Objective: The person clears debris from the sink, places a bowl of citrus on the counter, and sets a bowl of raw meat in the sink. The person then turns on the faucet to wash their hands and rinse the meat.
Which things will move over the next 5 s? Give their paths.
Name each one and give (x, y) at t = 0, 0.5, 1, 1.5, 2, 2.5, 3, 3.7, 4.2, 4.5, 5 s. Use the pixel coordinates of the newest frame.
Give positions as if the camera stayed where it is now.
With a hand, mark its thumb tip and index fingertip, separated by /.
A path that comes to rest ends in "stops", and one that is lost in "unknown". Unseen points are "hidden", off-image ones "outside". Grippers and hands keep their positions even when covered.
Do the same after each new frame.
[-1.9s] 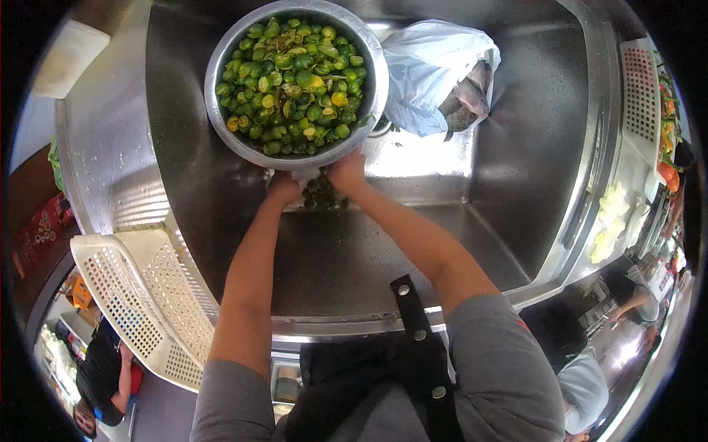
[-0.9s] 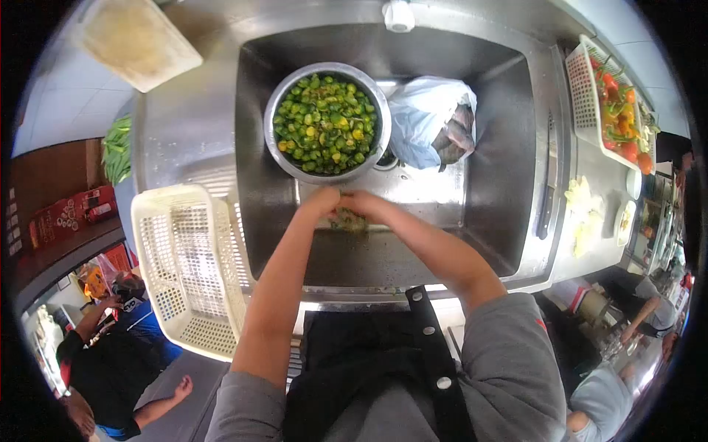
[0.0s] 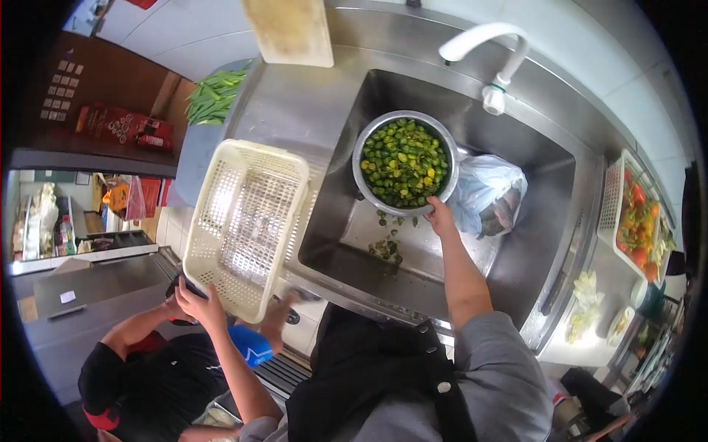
large steel bowl of green citrus: (405, 164) (409, 175) (366, 131) (285, 108) stops
empty cream plastic basket: (248, 227) (250, 229) (221, 244) (224, 236) (228, 225) stops
handful of green citrus scraps: hidden hidden hidden hidden (433, 211) (441, 217) (446, 220) (438, 214) (323, 144) (304, 124) hidden
left hand: (204, 286)/(180, 279) (212, 288)/(219, 277) (198, 304)/(203, 289) (201, 301)/(211, 293) (290, 309)/(292, 304) (321, 290)/(305, 279) (321, 288)/(305, 277) (320, 289)/(307, 278) (321, 287)/(304, 271) (321, 287)/(306, 270) (321, 287)/(308, 275)
right hand: (428, 197)/(428, 197) (437, 215)/(437, 214) (394, 181)/(395, 179) (334, 162)/(329, 165) (389, 229)/(389, 219) (418, 201)/(433, 189) (425, 211)/(432, 200) (429, 213)/(430, 212) (314, 118)/(319, 117) (301, 125)/(308, 122) (431, 247)/(436, 240)

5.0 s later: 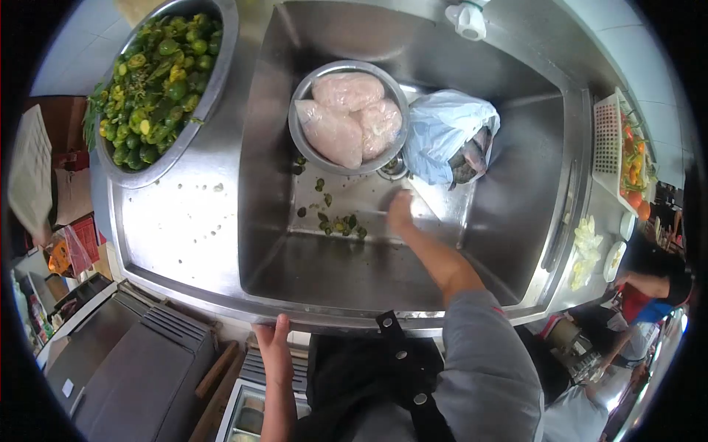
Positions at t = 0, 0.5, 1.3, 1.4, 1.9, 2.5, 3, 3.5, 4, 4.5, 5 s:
clump of green citrus peels: (342, 225) (327, 218) (338, 246) (332, 247) (107, 105) hidden hidden hidden hidden hidden hidden
small pile of citrus scraps: hidden hidden (358, 229) (358, 229) (358, 229) (359, 229) (306, 210) (302, 210) (318, 244) (131, 166) hidden
right hand: (396, 208)/(400, 198) (330, 211)/(325, 192) (328, 248)/(330, 240) (317, 256)/(323, 257) (95, 123)/(97, 100) (362, 215)/(368, 213) (334, 199)/(335, 186) (293, 198)/(294, 187) (308, 251)/(307, 243) (116, 191)/(118, 163) (265, 208)/(260, 201)

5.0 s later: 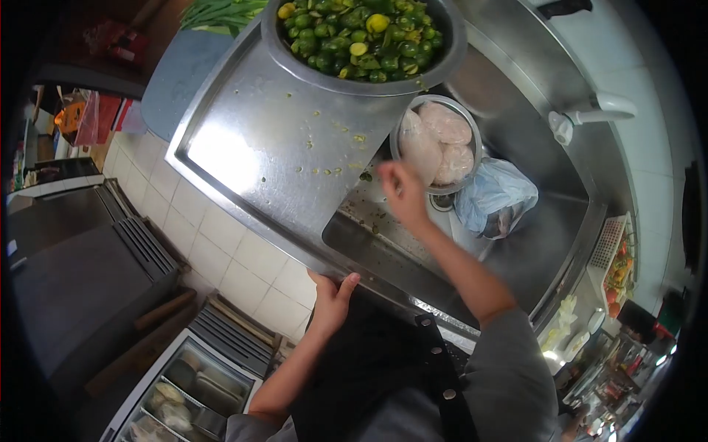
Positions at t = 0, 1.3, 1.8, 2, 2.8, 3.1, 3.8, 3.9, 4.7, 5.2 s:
bits of citrus pulp and seeds: (373, 224) (379, 209) (382, 258) (392, 266) hidden hidden hidden hidden hidden hidden
left hand: (356, 274)/(322, 254) (354, 280)/(321, 259) (354, 276)/(329, 256) (352, 272)/(322, 252) (351, 273)/(320, 248) (263, 184)/(224, 158) (354, 151)/(358, 119) (276, 110)/(275, 88) (318, 142)/(313, 107) (420, 231)/(402, 184)
right hand: (384, 177)/(382, 170) (378, 214)/(376, 209) (378, 260)/(373, 254) (385, 255)/(374, 249) (570, 136)/(546, 126) (573, 125)/(559, 121) (520, 105)/(517, 102) (520, 101)/(518, 96) (544, 89)/(541, 81) (475, 102)/(471, 101)

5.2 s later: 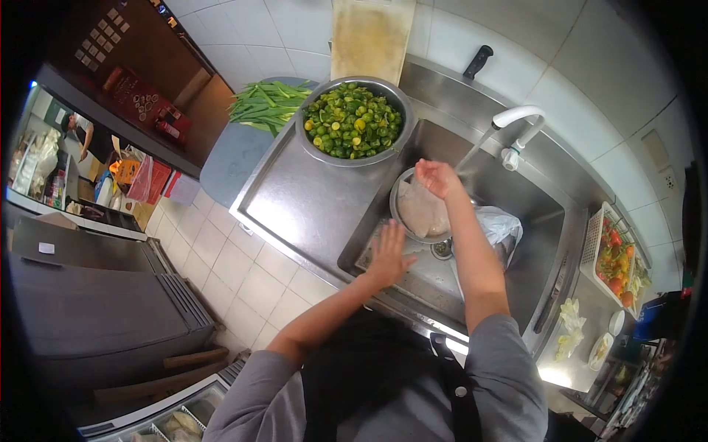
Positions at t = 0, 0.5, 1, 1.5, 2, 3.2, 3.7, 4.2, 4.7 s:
left hand: (401, 251)/(384, 220) (303, 171)/(296, 158) (380, 198)/(388, 192) (309, 224)/(282, 208) (359, 257)/(365, 237) (416, 308)/(415, 295) (405, 201)/(405, 203) (408, 221)/(408, 222) (418, 302)/(401, 304)
right hand: (429, 161)/(426, 161) (477, 149)/(475, 146) (435, 168)/(427, 167) (479, 135)/(472, 132) (368, 284)/(365, 276) (463, 172)/(459, 169) (481, 133)/(476, 127) (440, 284)/(435, 286) (491, 162)/(481, 155)

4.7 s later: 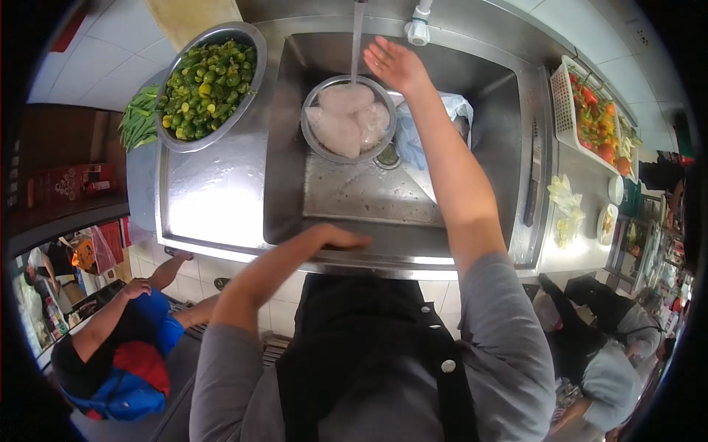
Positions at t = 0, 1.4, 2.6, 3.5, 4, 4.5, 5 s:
small steel bowl of raw meat: (348, 119) (348, 119) (352, 123) (363, 174) (353, 157) stops
left hand: (372, 240)/(360, 244) (304, 87)/(315, 89) (269, 169)/(279, 159) stops
right hand: (388, 45)/(373, 42) (358, 16)/(346, 15) (381, 159)/(389, 151) (396, 188)/(407, 189) (347, 65)/(339, 68) (365, 74)/(365, 78) (376, 204)/(374, 200)

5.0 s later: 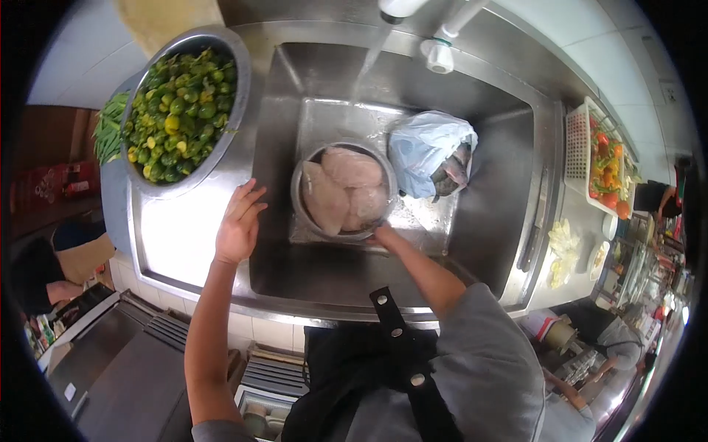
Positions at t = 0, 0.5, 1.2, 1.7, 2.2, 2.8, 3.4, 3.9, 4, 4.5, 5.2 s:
right hand: (368, 237)/(365, 231) (396, 194)/(409, 197) (391, 212)/(391, 203) (379, 211)/(381, 200) (335, 260)/(339, 262) (358, 69)/(350, 70) (376, 99)/(376, 99) (374, 141)/(376, 140) (374, 143)/(376, 142) (262, 103)/(254, 83) (375, 131)/(373, 129)

